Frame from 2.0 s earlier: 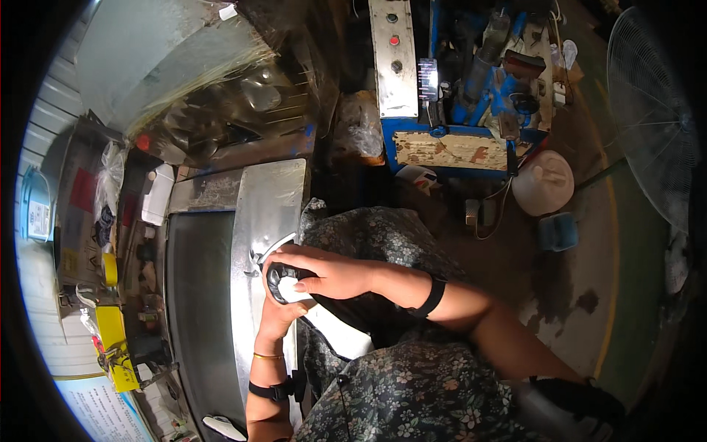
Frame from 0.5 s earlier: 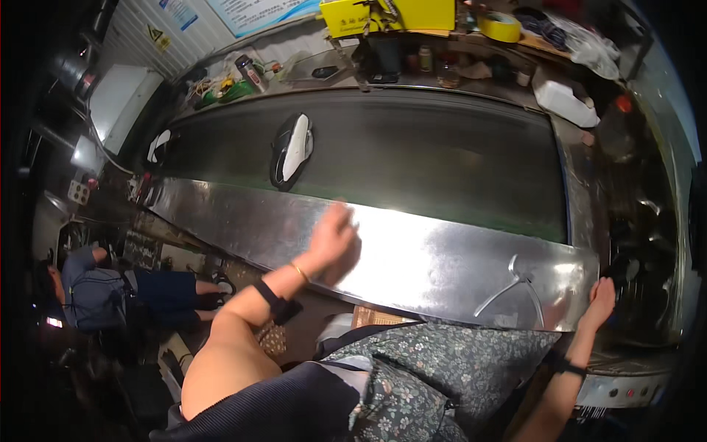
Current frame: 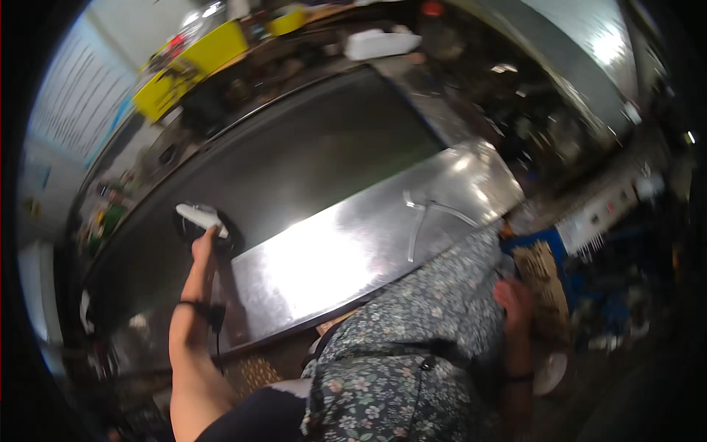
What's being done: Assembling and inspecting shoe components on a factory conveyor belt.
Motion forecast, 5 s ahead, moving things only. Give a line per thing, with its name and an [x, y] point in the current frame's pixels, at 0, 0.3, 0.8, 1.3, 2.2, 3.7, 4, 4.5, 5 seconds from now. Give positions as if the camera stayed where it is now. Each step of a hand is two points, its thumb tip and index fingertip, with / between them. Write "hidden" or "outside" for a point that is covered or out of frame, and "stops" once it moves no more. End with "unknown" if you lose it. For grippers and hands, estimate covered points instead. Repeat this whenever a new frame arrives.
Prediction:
black shoe with white insole: [203, 224] [343, 234] [491, 333] [485, 313] [487, 315] [476, 322] [476, 318] [532, 361] [480, 222]
left hand: [216, 225]/[219, 231] [310, 272]/[315, 253] [480, 298]/[486, 240] [485, 276]/[486, 228] [474, 281]/[475, 250] [500, 270]/[503, 260] [495, 270]/[498, 256] [484, 403]/[509, 387] [350, 239]/[349, 220]
right hand: [509, 287]/[507, 281] [472, 229]/[468, 202] [493, 278]/[495, 256] [476, 311]/[477, 297] [495, 295]/[472, 296] [512, 264]/[498, 248] [510, 275]/[499, 256] [545, 344]/[526, 307] [532, 232]/[513, 218]

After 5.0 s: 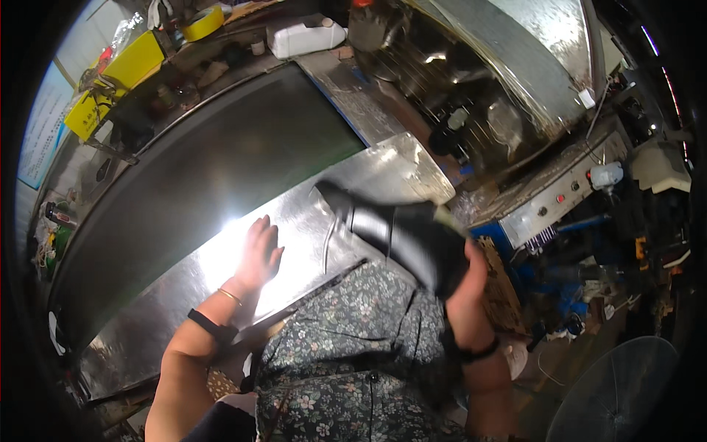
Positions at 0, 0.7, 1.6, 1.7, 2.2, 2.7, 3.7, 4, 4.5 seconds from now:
black shoe with white insole: [400, 236] [442, 131] stops
metal lasting pliers: [331, 234] [331, 234] [331, 234] [331, 234] [331, 234] [332, 224] [344, 184] stops
left hand: [277, 249]/[275, 230] [278, 256]/[277, 235] [297, 240]/[291, 218] stops
right hand: [470, 243]/[450, 227] [352, 248]/[342, 234] outside/[196, 432] [235, 337]/[211, 317] [356, 222]/[368, 183] [346, 242]/[346, 204] [367, 191]/[370, 180] [373, 190]/[373, 179] [376, 188]/[378, 179]

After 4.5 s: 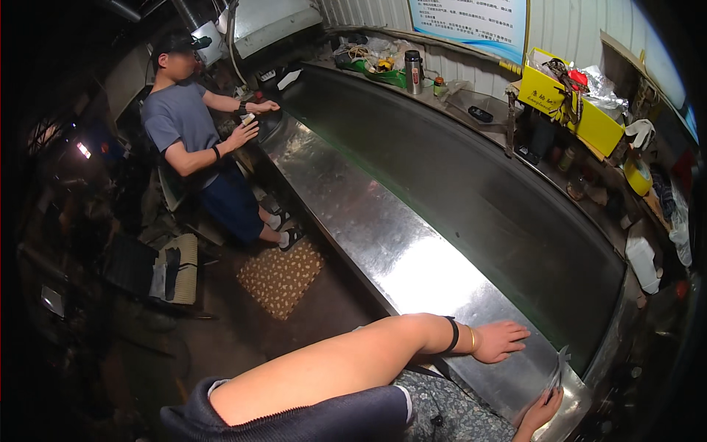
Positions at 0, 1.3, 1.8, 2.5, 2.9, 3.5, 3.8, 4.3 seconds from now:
metal lasting pliers: [557, 373] [557, 372] [556, 373] [564, 377] [571, 382] [559, 379] stops
right hand: [549, 394]/[555, 391] [548, 392]/[553, 390] [550, 392]/[556, 390] [558, 394]/[555, 397] [560, 400]/[551, 400] [550, 398]/[545, 404] stops

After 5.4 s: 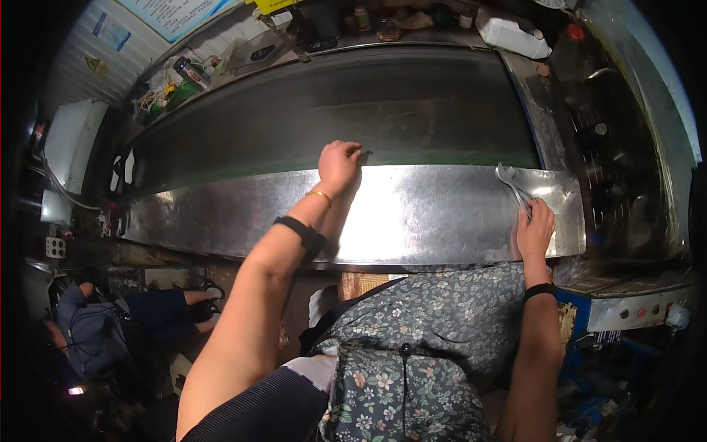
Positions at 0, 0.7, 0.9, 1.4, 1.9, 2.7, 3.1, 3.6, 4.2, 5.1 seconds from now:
small dark scrap: [366, 152] [358, 141] [340, 166] [328, 192] hidden hidden hidden hidden hidden hidden
black shoe with white insole: hidden hidden hidden hidden hidden [199, 174] [199, 174] [199, 174] [199, 174] [259, 167]
left hand: [360, 153]/[359, 147] [355, 139]/[359, 144] [335, 163]/[342, 165] [325, 192]/[330, 197] [356, 222]/[354, 225] [362, 220]/[359, 222] [364, 222]/[360, 228] [364, 221]/[360, 227] [368, 216]/[365, 219] [295, 190]/[312, 173]
right hand: [524, 211]/[531, 203] [522, 213]/[530, 204] [522, 212]/[531, 203] [522, 208]/[529, 198] [524, 210]/[533, 202] [525, 206]/[533, 202] [523, 208]/[533, 203] [523, 208]/[534, 201] [529, 208]/[539, 202] [523, 235]/[520, 226]

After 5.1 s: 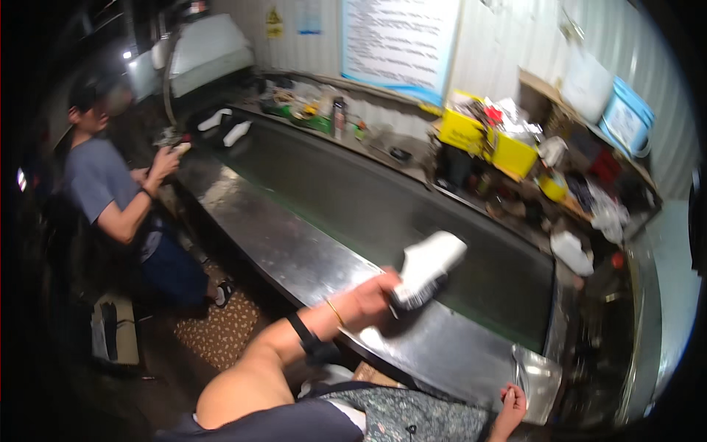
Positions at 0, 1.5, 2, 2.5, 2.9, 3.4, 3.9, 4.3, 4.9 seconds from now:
black shoe with white insole: [426, 271] hidden hidden [511, 426] outside outside [481, 440] [467, 435] [472, 433]
left hand: [400, 289]/[414, 285] [498, 439]/[511, 421] outside/[512, 429] [498, 440]/[516, 422] [490, 441]/[505, 424] [494, 413]/[487, 409] [471, 421]/[472, 411] [519, 399]/[513, 421] [509, 424]/[513, 422]
right hand: [512, 392]/[512, 386] outside outside [455, 383]/[456, 376] [452, 437]/[454, 429] outside [458, 441]/outside outside [509, 433]/[514, 417]

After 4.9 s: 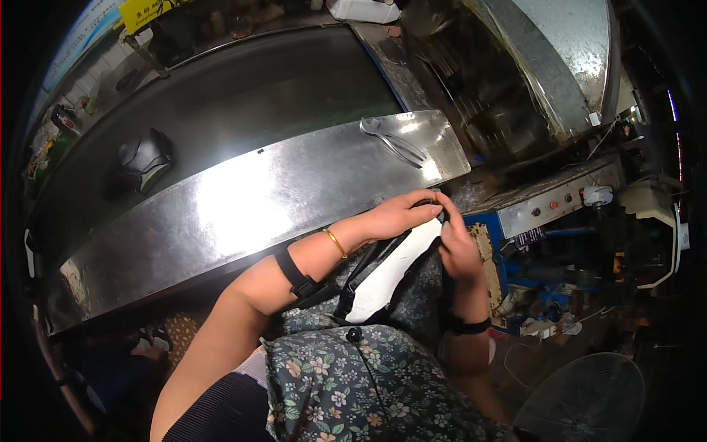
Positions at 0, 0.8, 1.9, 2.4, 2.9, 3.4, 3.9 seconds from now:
black shoe with white insole: [392, 269] [417, 317] hidden hidden hidden hidden hidden
black shoe with white insole: [141, 162] [141, 162] [165, 158] [223, 112] [435, 209] [434, 257] [422, 261]
left hand: [435, 208]/[440, 200] [360, 209]/[360, 189] [139, 183]/[115, 170] [206, 143]/[188, 136] [375, 203]/[405, 220] [466, 196]/[461, 212] [452, 224]/[457, 194]
right hand: [445, 217]/[432, 196] [484, 294]/[465, 279] [432, 247]/[430, 240] [426, 219]/[421, 215] [478, 152]/[479, 127] [467, 250]/[470, 219] [456, 262]/[452, 263]

